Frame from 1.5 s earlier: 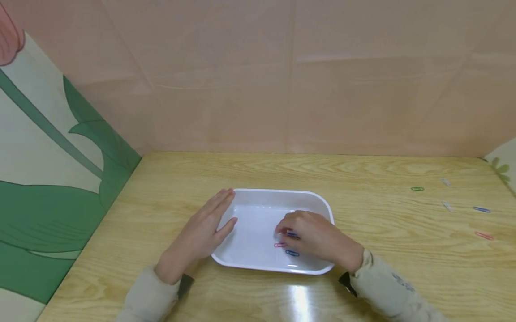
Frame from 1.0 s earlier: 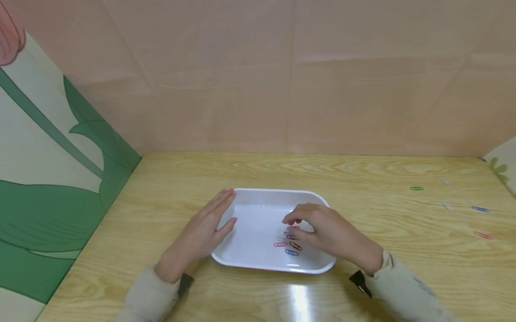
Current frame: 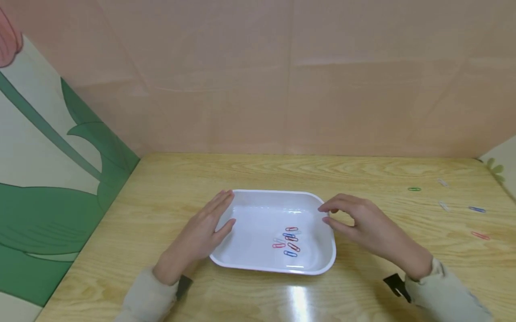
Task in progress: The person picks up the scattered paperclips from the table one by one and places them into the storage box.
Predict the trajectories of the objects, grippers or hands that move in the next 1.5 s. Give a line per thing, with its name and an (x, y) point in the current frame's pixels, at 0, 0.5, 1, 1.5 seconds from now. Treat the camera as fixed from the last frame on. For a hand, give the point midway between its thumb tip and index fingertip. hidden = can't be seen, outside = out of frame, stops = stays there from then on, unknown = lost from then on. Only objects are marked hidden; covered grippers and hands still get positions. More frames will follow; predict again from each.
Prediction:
right hand: (332, 218) (357, 216) (376, 219) (393, 222)

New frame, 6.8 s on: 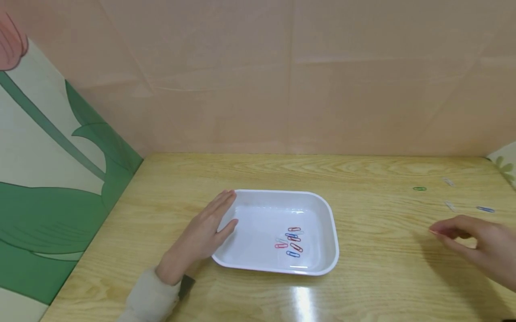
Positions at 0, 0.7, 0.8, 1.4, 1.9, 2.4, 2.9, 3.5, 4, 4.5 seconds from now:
red paperclip: (435, 233) (411, 233) (403, 235) (377, 239) (351, 237) (332, 235) (316, 237) (306, 238) (303, 239) (301, 241)
right hand: (442, 231) (421, 238) (414, 241) (386, 245) (356, 242) (342, 240) (325, 243) (313, 243) stops

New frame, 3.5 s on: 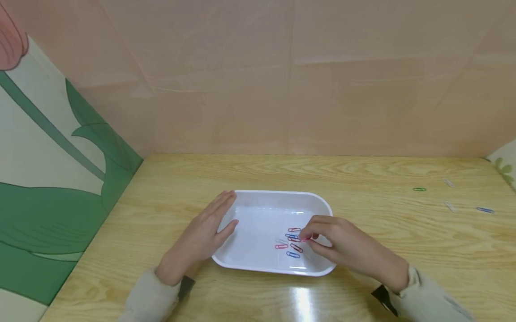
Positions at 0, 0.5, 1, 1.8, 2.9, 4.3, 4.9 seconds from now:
right hand: (313, 243) (311, 244) (310, 245) (308, 245) (318, 236) (370, 217) (382, 211)

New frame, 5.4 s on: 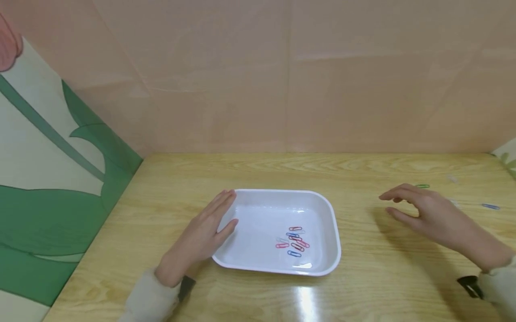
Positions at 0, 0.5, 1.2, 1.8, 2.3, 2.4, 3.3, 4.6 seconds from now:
right hand: (395, 207) (408, 203) (423, 201) (441, 198) (454, 200) (457, 202) (463, 208) (460, 208)

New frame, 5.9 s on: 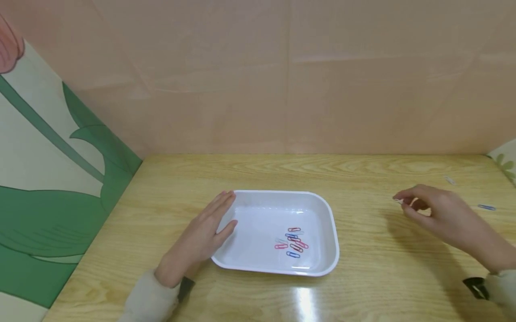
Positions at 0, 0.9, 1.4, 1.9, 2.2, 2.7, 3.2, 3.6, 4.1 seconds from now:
white paperclip: (399, 200) (369, 202) (351, 207) (333, 210) (323, 211) (309, 212) (298, 215) (293, 221) (293, 224)
right hand: (409, 205) (379, 206) (360, 211) (344, 214) (333, 214) (319, 216) (307, 218) (303, 223) (304, 226)

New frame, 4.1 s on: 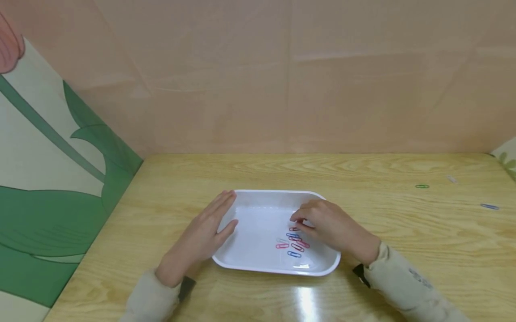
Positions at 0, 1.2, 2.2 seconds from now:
right hand: (304, 225) (303, 221) (334, 203)

